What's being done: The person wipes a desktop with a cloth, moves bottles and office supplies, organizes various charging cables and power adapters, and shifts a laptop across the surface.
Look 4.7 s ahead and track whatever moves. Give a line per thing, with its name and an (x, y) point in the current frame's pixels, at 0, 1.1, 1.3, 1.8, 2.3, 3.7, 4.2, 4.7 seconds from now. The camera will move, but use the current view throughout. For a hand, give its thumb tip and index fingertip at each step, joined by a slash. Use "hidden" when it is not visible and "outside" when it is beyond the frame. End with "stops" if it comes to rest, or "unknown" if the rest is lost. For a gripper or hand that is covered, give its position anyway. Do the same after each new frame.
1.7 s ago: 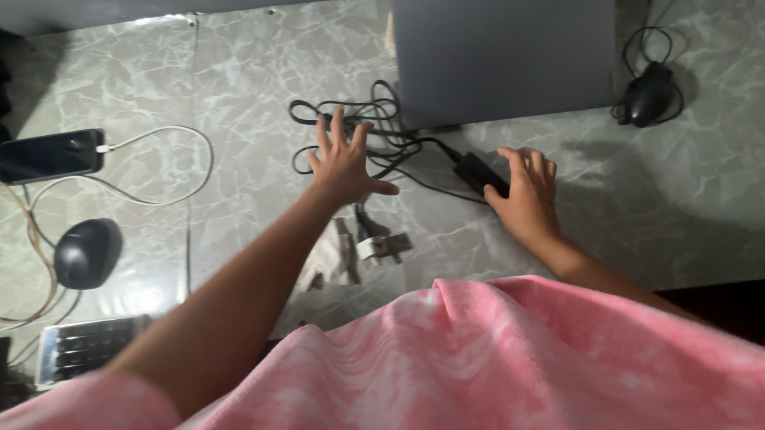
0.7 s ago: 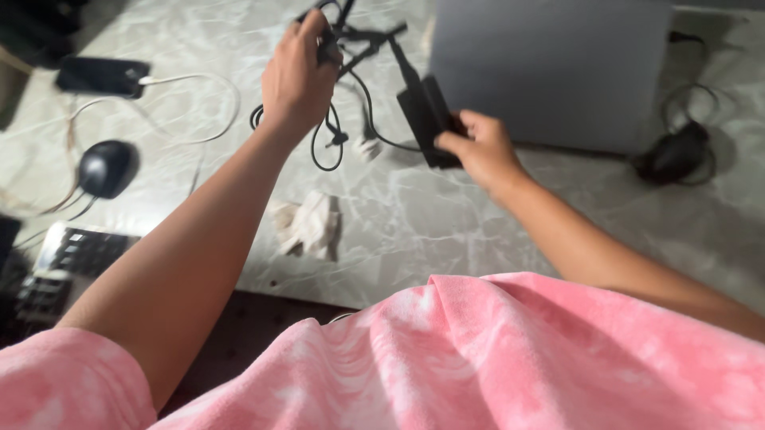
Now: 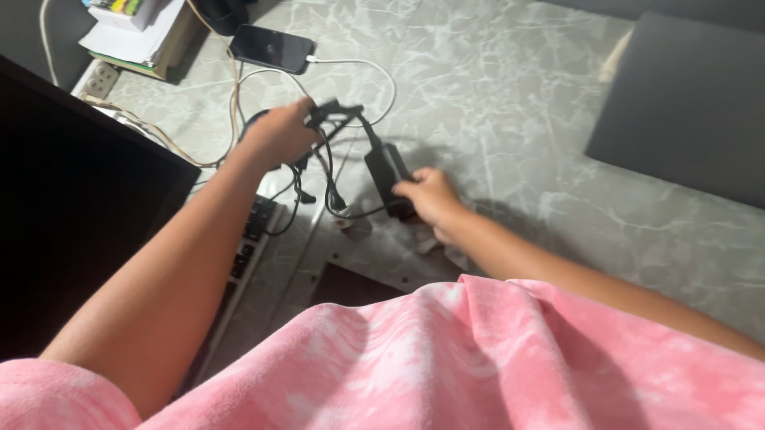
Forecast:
black power adapter with cables: (387, 179) (357, 210) stops
gray laptop: (699, 107) (699, 107) (699, 107) (699, 107) (715, 105) (672, 112) (651, 134) (598, 212)
left hand: (319, 138)/(309, 115) (499, 147)/(506, 128) (576, 148)/(580, 131) (629, 137)/(628, 120) (635, 112)/(635, 81) (605, 38)/(580, 43) (560, 73)/(551, 66) (513, 151)/(505, 141)
right hand: (395, 186)/(398, 186) (597, 173)/(586, 160) (759, 167)/(748, 153) outside outside outside outside outside

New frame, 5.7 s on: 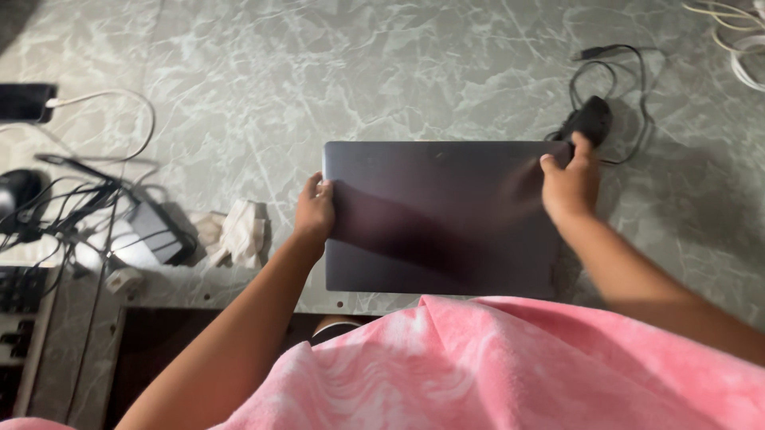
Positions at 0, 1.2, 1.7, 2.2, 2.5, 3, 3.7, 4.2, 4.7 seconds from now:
white cloth: (232, 234) (310, 114) (397, 75) (230, 34) (292, 17) (266, 23) (241, 60) (466, 75) (287, 95)
left hand: (327, 183)/(323, 174) (181, 157)/(193, 147) (204, 118)/(211, 99) (229, 113)/(211, 80) (236, 126)/(222, 75) (234, 126)/(220, 71) (237, 126)/(221, 71) (234, 124)/(218, 70) (248, 138)/(241, 102)
right hand: (545, 151)/(575, 128) (286, 160)/(288, 123) (351, 90)/(384, 68) (214, 64)/(210, 32) (296, 34)/(283, 16) (263, 45)/(258, 29) (244, 79)/(237, 57) (417, 84)/(434, 69) (282, 122)/(289, 94)

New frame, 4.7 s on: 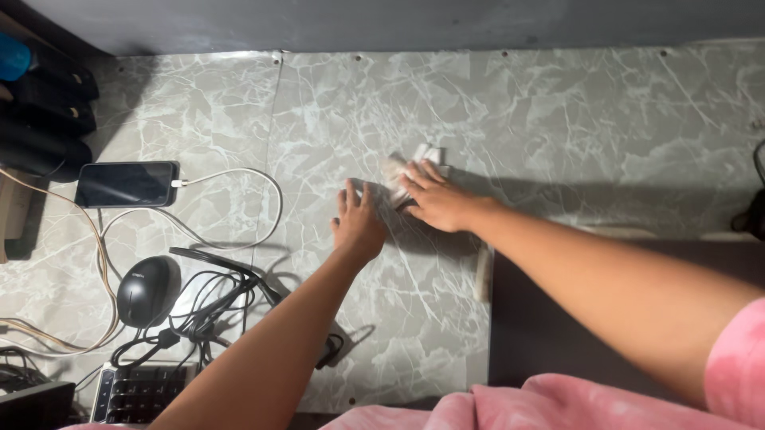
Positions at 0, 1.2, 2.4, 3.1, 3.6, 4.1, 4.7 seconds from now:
white cloth: (412, 170) (654, 143) (588, 55) (602, 104) (731, 94) (550, 150) (737, 113)
left hand: (376, 225)/(365, 183) (549, 171)/(540, 120) (546, 178)/(524, 109) (553, 171)/(535, 107) (549, 167)/(537, 113) (522, 154)/(538, 120) (527, 156)/(540, 119)
right hand: (413, 203)/(415, 169) (653, 147)/(622, 153) (566, 85)/(571, 50) (584, 137)/(593, 89) (689, 119)/(719, 83) (561, 184)/(544, 151) (699, 126)/(733, 101)

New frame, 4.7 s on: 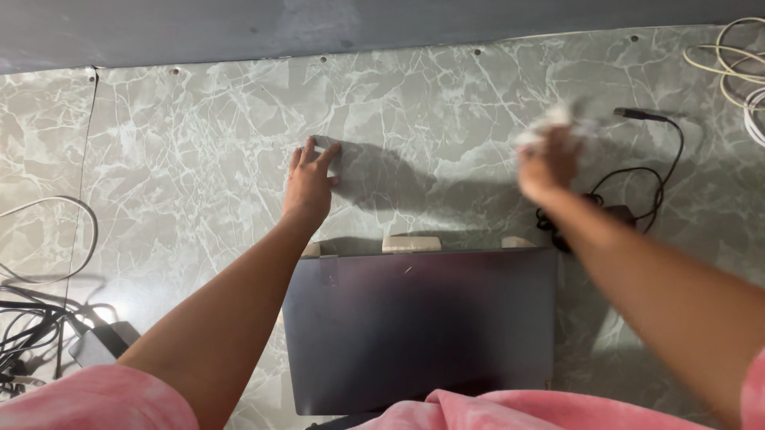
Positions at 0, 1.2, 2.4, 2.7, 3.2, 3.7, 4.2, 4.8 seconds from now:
white cloth: (555, 131) (518, 64) (460, 134) (389, 175) (570, 132) (411, 174) (536, 122) (569, 111)
left hand: (330, 184)/(338, 146) (355, 177)/(341, 138) (344, 190)/(338, 152) (341, 189)/(338, 151) stops
right hand: (521, 144)/(553, 119) (519, 83)/(511, 63) (456, 148)/(453, 154) (392, 200)/(372, 171) (541, 138)/(548, 113) (415, 178)/(402, 177) (515, 137)/(515, 119) (554, 123)/(552, 92)

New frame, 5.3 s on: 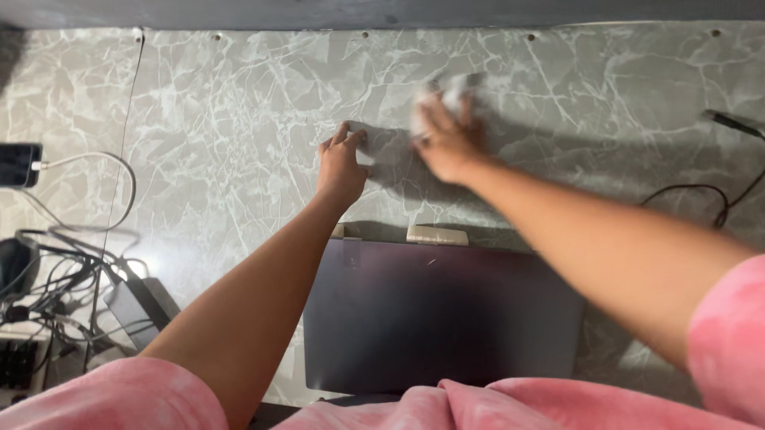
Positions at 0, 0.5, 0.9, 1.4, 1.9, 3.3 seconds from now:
white cloth: (445, 103) (587, 47) (628, 129) (466, 170) (521, 130) (454, 128)
left hand: (365, 178)/(364, 135) (362, 175)/(361, 129) (369, 170)/(367, 125) (367, 170)/(367, 126) (369, 168)/(368, 123) (227, 228)/(241, 208)
right hand: (425, 140)/(432, 99) (534, 71)/(576, 29) (564, 119)/(645, 113) (460, 212)/(448, 171) (481, 168)/(501, 125) (406, 150)/(450, 112)

